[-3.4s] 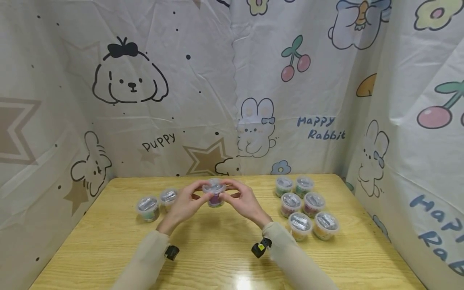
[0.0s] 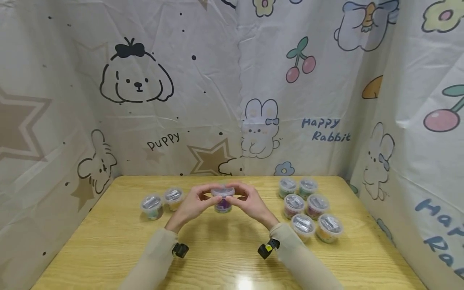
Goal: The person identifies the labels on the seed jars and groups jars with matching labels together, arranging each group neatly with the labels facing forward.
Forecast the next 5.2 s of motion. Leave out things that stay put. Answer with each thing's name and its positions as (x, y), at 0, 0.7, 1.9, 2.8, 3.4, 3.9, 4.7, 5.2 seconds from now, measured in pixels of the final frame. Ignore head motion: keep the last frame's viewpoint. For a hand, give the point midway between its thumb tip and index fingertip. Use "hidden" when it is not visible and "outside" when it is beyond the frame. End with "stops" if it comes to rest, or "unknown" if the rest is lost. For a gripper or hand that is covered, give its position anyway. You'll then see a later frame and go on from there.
clear jar with purple seeds: (223, 199) (223, 198) (225, 196) (227, 197) (231, 195) (233, 196) (238, 196) (241, 197)
left hand: (223, 191) (223, 192) (223, 188) (226, 190) (230, 191) (233, 191) (234, 195) (238, 196)
right hand: (226, 190) (226, 192) (229, 189) (229, 191) (234, 193) (239, 196) (243, 197) (247, 199)

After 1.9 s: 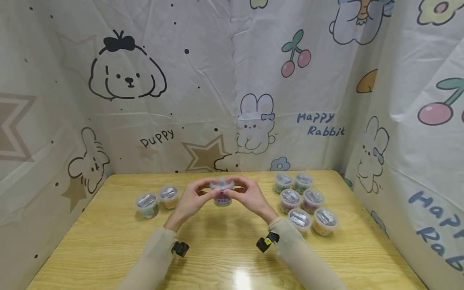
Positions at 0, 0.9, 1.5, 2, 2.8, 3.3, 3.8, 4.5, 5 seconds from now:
clear jar with purple seeds: (222, 193) (224, 194) (227, 192) (230, 193) (235, 193) (238, 193) (241, 194) (247, 194) (260, 194)
left hand: (219, 185) (222, 187) (226, 188) (229, 188) (231, 192) (234, 193) (238, 194) (242, 192) (238, 195)
right hand: (225, 185) (225, 187) (230, 190) (236, 192) (240, 194) (243, 195) (246, 195) (253, 195) (265, 197)

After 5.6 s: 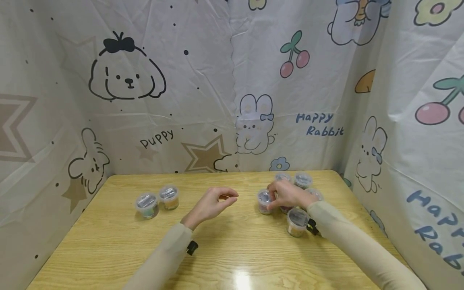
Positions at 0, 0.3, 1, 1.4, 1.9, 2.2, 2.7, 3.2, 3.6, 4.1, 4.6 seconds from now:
left hand: (237, 196) (238, 196) (236, 196) (233, 197) (219, 197) (209, 195) (196, 193) (179, 189) (162, 192) (152, 196) (152, 199)
right hand: (270, 203) (270, 204) (269, 204) (257, 195) (239, 194) (228, 197) (212, 203) (198, 204) (186, 202) (169, 208) (160, 208)

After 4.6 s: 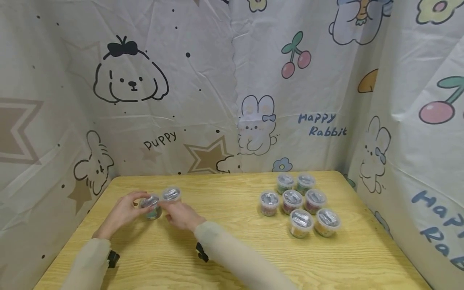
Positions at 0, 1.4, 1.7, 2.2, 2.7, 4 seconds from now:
clear jar with green seeds: (151, 207) (164, 211) (177, 207) (194, 197) (207, 193) (215, 192)
left hand: (155, 200) (170, 206) (182, 202) (197, 193) (205, 188) (212, 188)
right hand: (164, 209) (174, 208) (185, 204) (201, 193) (215, 187) (220, 190)

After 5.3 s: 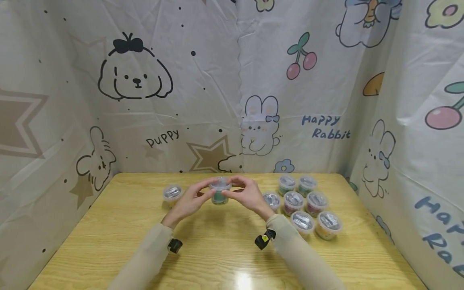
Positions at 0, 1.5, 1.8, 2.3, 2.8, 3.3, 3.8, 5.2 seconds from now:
clear jar with green seeds: (220, 191) (221, 194) (221, 193) (222, 194) (222, 193) (223, 194) (224, 193) (231, 192)
left hand: (218, 184) (220, 187) (221, 185) (222, 187) (222, 186) (223, 187) (223, 188) (231, 187)
right hand: (224, 187) (225, 187) (224, 186) (228, 188) (225, 187) (230, 190) (228, 190) (234, 189)

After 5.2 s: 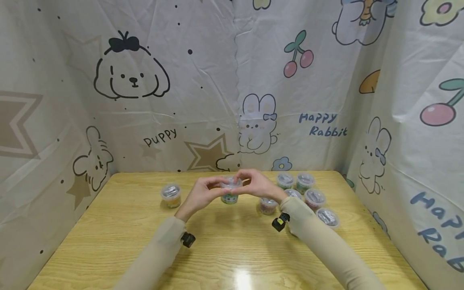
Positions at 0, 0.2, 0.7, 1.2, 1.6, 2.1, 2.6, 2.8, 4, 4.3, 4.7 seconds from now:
clear jar with green seeds: (230, 190) (232, 186) (241, 180) (249, 176) (252, 175) (259, 175) (264, 180) (264, 181) (263, 184) (263, 184) hidden
left hand: (230, 185) (230, 184) (238, 182) (245, 176) (248, 174) (247, 179) (246, 181) (245, 181) (229, 180) (222, 180) (213, 183)
right hand: (232, 187) (236, 186) (245, 183) (253, 180) (257, 178) (262, 179) (266, 183) (267, 183) (256, 178) (248, 181) (234, 187)

